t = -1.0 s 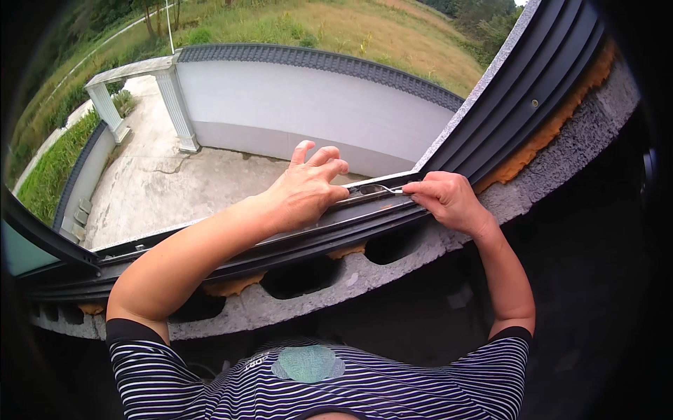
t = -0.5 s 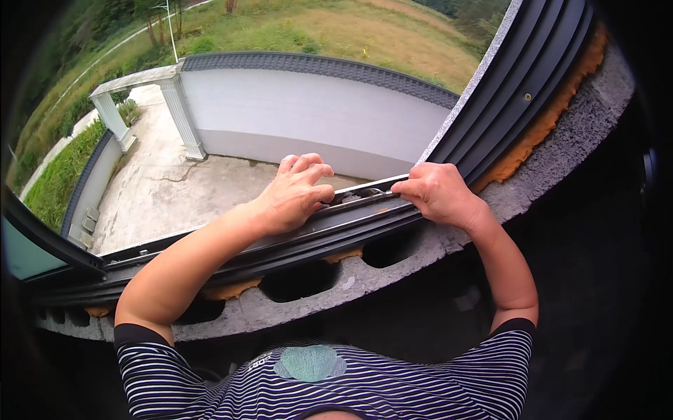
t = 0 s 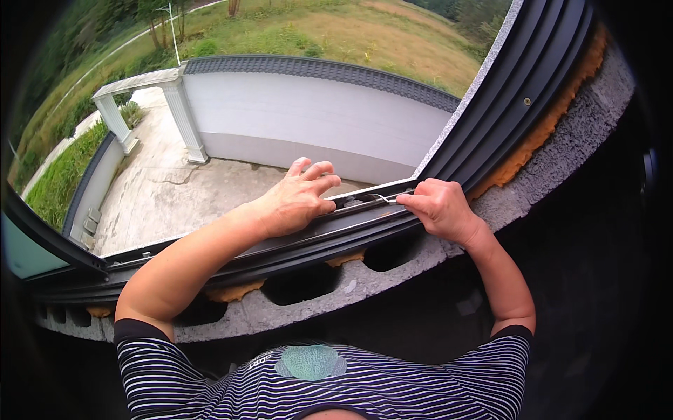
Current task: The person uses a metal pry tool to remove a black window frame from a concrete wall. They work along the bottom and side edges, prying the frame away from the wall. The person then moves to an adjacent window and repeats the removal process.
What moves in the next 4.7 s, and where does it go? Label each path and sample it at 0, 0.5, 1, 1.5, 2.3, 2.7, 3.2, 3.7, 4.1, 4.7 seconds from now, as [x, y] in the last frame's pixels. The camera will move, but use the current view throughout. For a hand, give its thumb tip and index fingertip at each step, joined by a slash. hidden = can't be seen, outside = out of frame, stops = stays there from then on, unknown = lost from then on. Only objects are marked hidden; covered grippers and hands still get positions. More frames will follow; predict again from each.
metal pry tool: [390, 199] [391, 200] [388, 198] [388, 199] [388, 199] [388, 200] [365, 204] [362, 207] stops
left hand: [324, 212]/[326, 210] [322, 211]/[322, 215] [320, 211]/[316, 215] [319, 210]/[317, 214] [326, 203]/[328, 204] [306, 220]/[302, 222] [322, 221]/[327, 213] [320, 214]/[322, 210] [318, 218]/[330, 211] [321, 212]/[324, 204]
right hand: [408, 204]/[402, 200] [410, 204]/[402, 199] [407, 201]/[400, 198] [406, 202]/[401, 200] [407, 202]/[402, 200] [409, 204]/[400, 197] [389, 209]/[381, 205] [386, 213]/[374, 208] [380, 209]/[372, 205] [386, 215]/[374, 210]

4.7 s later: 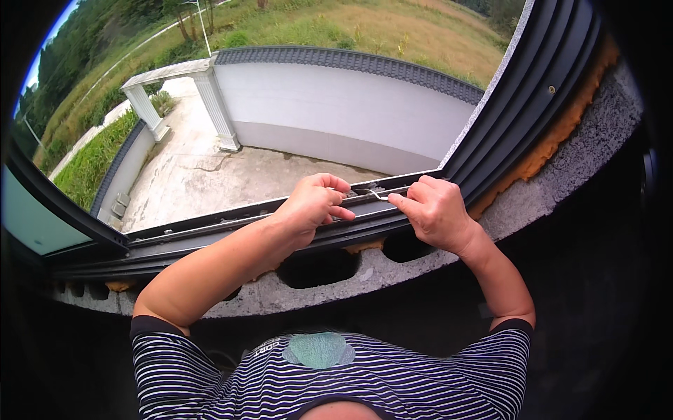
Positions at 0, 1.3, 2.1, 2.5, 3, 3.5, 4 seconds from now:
metal pry tool: [383, 197] [383, 190] [414, 186] stops
left hand: [342, 198]/[346, 190] [352, 196]/[352, 196] [326, 280]/[327, 271] [336, 247]/[349, 233] [359, 203]/[363, 195] [364, 198]/[375, 189] [370, 202]/[380, 187]
right hand: [407, 204]/[395, 198] [410, 198]/[395, 193] [434, 191]/[428, 186] [429, 189]/[422, 187] [433, 189]/[424, 187] stops

